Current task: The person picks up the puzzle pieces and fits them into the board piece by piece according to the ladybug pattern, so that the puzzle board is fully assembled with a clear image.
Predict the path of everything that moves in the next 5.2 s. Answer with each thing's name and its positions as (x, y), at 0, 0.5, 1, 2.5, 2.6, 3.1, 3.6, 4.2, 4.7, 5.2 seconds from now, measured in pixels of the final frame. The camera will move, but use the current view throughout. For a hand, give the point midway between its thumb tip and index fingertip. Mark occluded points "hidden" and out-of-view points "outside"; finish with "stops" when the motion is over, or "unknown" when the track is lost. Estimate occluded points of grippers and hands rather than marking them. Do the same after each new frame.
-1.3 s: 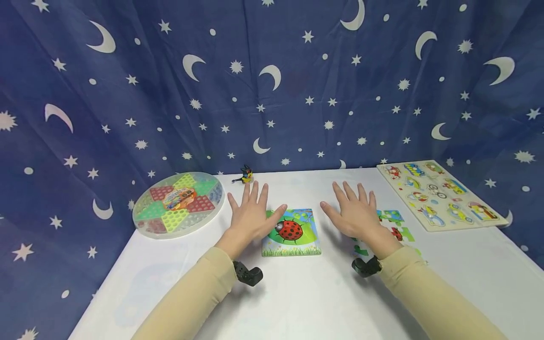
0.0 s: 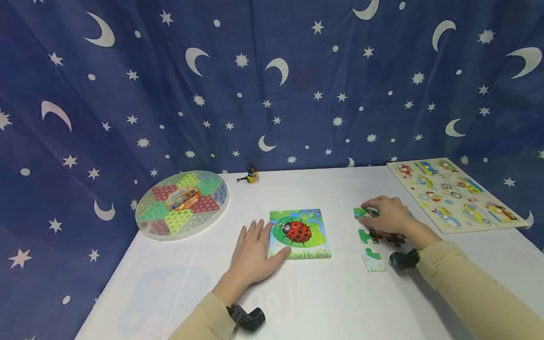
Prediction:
green corner puzzle piece with blue stripe: (361, 213) (357, 214) (358, 213) (331, 217) (329, 216) (318, 216) (307, 216) (301, 216) (295, 218) (289, 219)
right hand: (359, 213) (355, 215) (356, 216) (329, 211) (327, 211) (316, 213) (307, 215) (302, 214) (296, 216) (291, 216)

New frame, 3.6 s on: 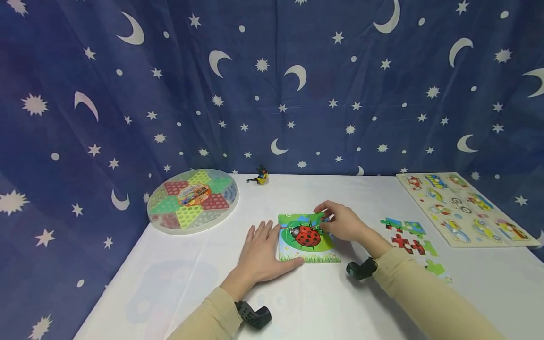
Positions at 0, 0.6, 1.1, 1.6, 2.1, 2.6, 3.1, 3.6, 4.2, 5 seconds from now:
green corner puzzle piece with blue stripe: (317, 220) (310, 219) (304, 221) (298, 221) (289, 221) stops
right hand: (317, 219) (312, 218) (306, 219) (300, 218) (296, 220) stops

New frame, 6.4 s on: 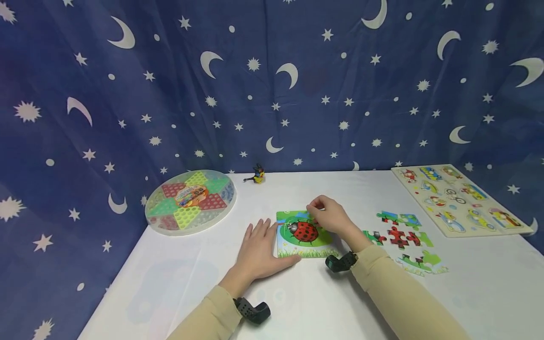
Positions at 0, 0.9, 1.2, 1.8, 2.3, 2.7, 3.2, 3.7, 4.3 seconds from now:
right hand: (308, 208) (343, 210) (354, 211) (367, 213) (372, 213) (378, 215) (384, 217) (385, 218) (380, 215)

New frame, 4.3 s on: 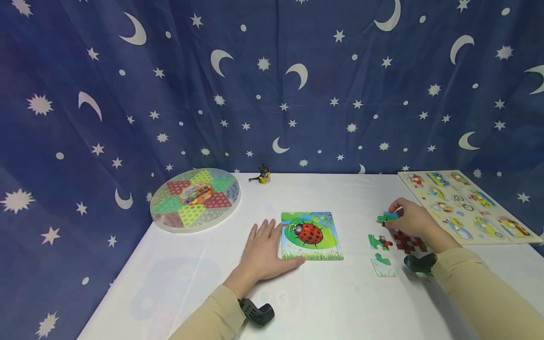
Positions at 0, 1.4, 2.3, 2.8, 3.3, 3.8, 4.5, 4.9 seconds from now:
blue and green edge puzzle piece with red tab: (388, 218) (361, 213) (345, 216) (337, 219) (329, 220) (324, 219) (319, 218) (316, 219)
right hand: (386, 219) (361, 211) (347, 215) (339, 218) (334, 219) (328, 219) (322, 219) (318, 218)

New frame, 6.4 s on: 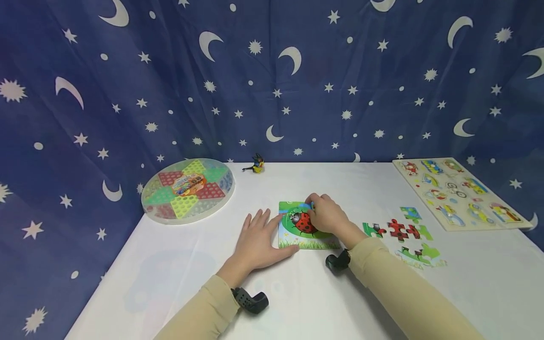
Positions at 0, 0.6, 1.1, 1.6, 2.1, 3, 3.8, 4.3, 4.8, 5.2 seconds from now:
blue corner puzzle piece with green leaves: (411, 213) (411, 213) (411, 213) (411, 213) (411, 213) (411, 213) (410, 212) (410, 208) (409, 205) (408, 202)
right hand: (306, 207) (309, 207) (311, 211) (322, 202) (382, 203) (403, 210) (416, 217) unknown

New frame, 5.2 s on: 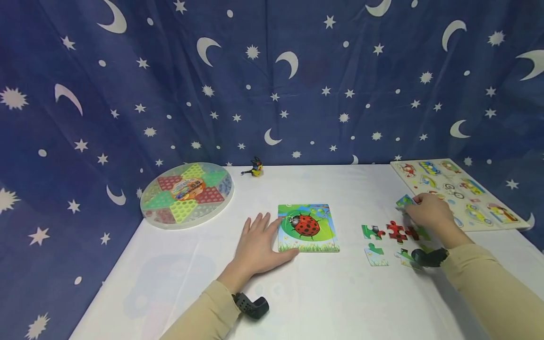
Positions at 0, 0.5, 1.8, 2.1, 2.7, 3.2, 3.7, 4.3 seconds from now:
blue corner puzzle piece with green leaves: (405, 203) (396, 197) (362, 201) (355, 205) (345, 209) (339, 209) (335, 211) (327, 211)
right hand: (412, 208) (397, 194) (363, 198) (355, 200) (345, 205) (340, 205) (336, 207) (330, 208)

